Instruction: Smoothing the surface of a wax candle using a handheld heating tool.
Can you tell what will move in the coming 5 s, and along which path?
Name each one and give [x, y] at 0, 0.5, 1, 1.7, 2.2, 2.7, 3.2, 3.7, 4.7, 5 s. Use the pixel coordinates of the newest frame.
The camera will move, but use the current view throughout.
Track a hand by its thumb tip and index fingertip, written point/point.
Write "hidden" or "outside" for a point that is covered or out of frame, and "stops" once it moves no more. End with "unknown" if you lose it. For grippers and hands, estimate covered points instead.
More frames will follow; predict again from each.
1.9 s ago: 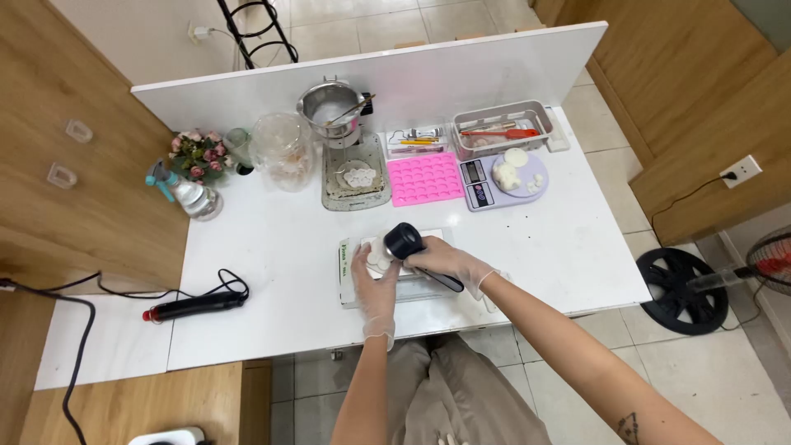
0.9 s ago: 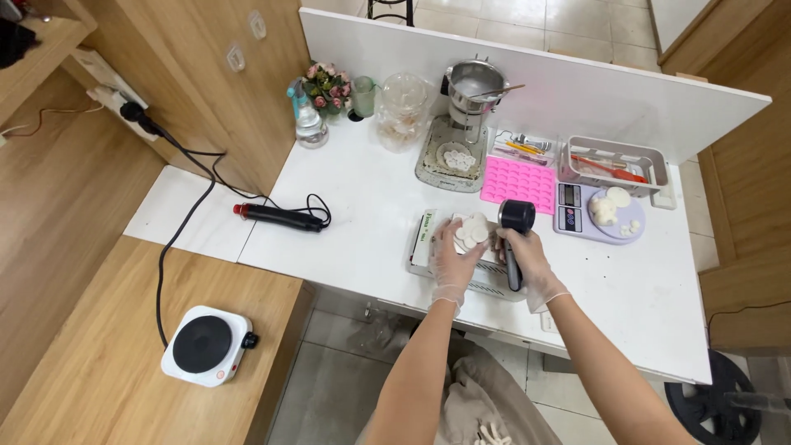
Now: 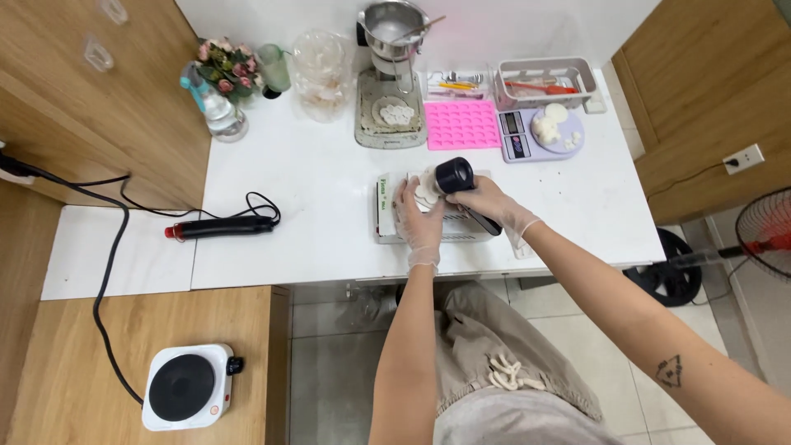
dark blue handheld blower: [461, 188] [469, 184] [475, 182] [486, 175] [491, 178] [517, 187] [576, 226] [725, 249] [732, 296] [726, 297]
white flower-shaped silicone mold with wax: [426, 190] [432, 190] [433, 191] [438, 192] [439, 187] [447, 181] [509, 178] [575, 230] [558, 239] [568, 231]
left hand: [445, 200]/[419, 181] [452, 199]/[421, 182] [453, 201]/[421, 184] [452, 204]/[427, 182] [456, 200]/[428, 176] [465, 190]/[439, 166] [537, 207]/[487, 149] [596, 273]/[548, 198] [568, 277]/[560, 244] [561, 269]/[565, 240]
right hand: [448, 199]/[455, 201] [454, 197]/[459, 199] [463, 197]/[466, 197] [473, 187]/[477, 190] [478, 190]/[482, 194] [499, 194]/[501, 195] [550, 253]/[535, 239] [664, 257]/[656, 249] [630, 278]/[643, 269] [623, 280]/[638, 271]

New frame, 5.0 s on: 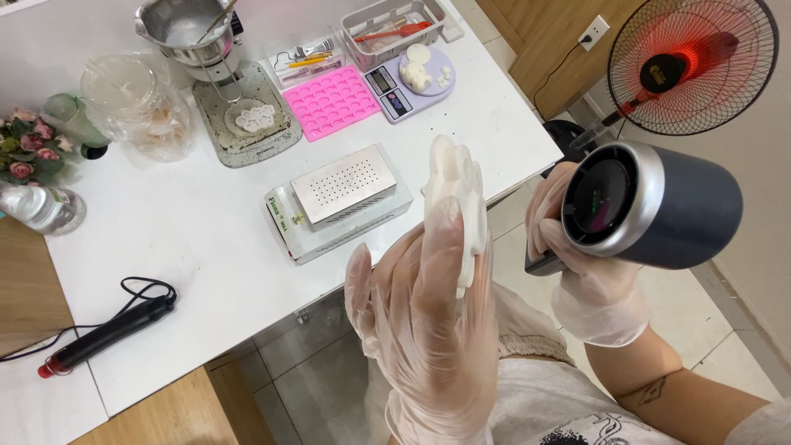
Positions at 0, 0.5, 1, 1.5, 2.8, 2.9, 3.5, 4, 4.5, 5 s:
dark blue handheld blower: [643, 210] [626, 213] [625, 222] [625, 224] [614, 226] [613, 231] [490, 262] [527, 199] [516, 185] [450, 206]
white flower-shaped silicone mold with wax: [456, 204] [481, 201] [500, 226] [477, 226] [449, 202] [446, 199] [396, 213] [381, 227] [376, 211] [338, 192]
left hand: [469, 245]/[451, 228] [486, 250]/[469, 220] [534, 268]/[457, 234] [516, 247]/[439, 223] [505, 221]/[420, 184] [495, 215]/[415, 185] [438, 232]/[374, 206] [432, 234]/[355, 213] [413, 222]/[352, 206] [357, 209]/[326, 188]
right hand: [537, 229]/[548, 213] [535, 222]/[549, 206] [500, 188]/[508, 177] [506, 188]/[514, 176] [508, 235]/[522, 197] [507, 237]/[521, 199] [474, 300]/[467, 264] [473, 222]/[484, 221] [479, 217]/[482, 197] [431, 224]/[444, 233]

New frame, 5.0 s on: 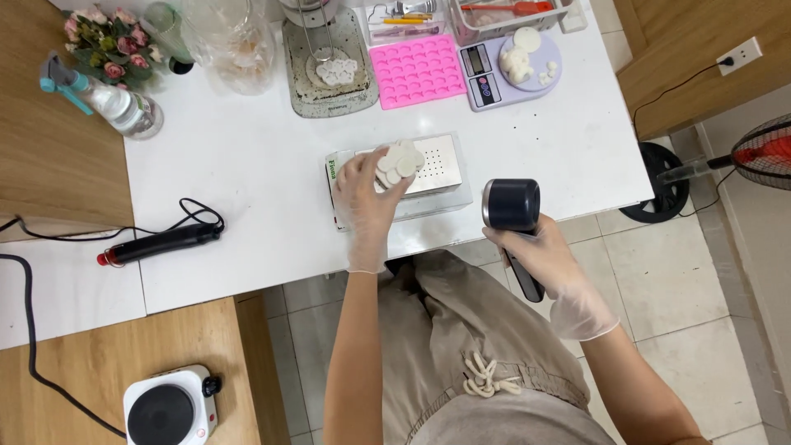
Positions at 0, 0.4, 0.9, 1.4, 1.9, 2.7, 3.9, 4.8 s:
dark blue handheld blower: [514, 220] [489, 203] [491, 205] [483, 210] [484, 212] [489, 212] [491, 214] [496, 212]
left hand: [410, 183]/[386, 152] [411, 194]/[389, 161] [408, 188]/[381, 156] [396, 167]/[356, 158] [384, 163]/[353, 164] [387, 155]/[351, 150] [418, 138]/[360, 117] [425, 148]/[372, 113]
right hand: [487, 232]/[497, 245] [464, 217]/[476, 227] [468, 220]/[480, 230] [463, 226]/[473, 236] [462, 229]/[475, 239] [464, 226]/[477, 236] [472, 230]/[475, 227] [470, 227]/[484, 235]

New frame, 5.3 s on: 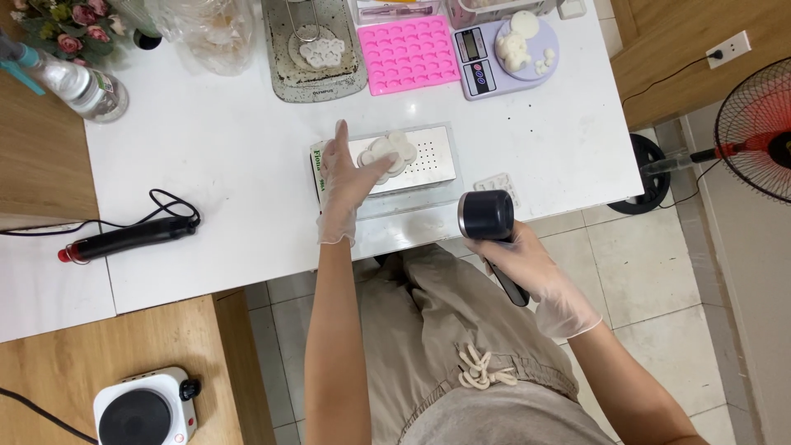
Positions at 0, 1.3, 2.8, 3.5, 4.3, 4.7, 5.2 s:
dark blue handheld blower: [489, 229] [466, 202] [413, 165] [413, 157] stops
white flower-shaped silicone mold with wax: [389, 155] [389, 155] [367, 179] [368, 166] stops
left hand: [394, 159]/[346, 124] [398, 158]/[343, 124] [398, 185]/[363, 148] [398, 172]/[356, 153] stops
right hand: [467, 242]/[480, 250] [446, 219]/[456, 220] [405, 186]/[410, 177] [407, 176]/[412, 165] [401, 178]/[409, 162] stops

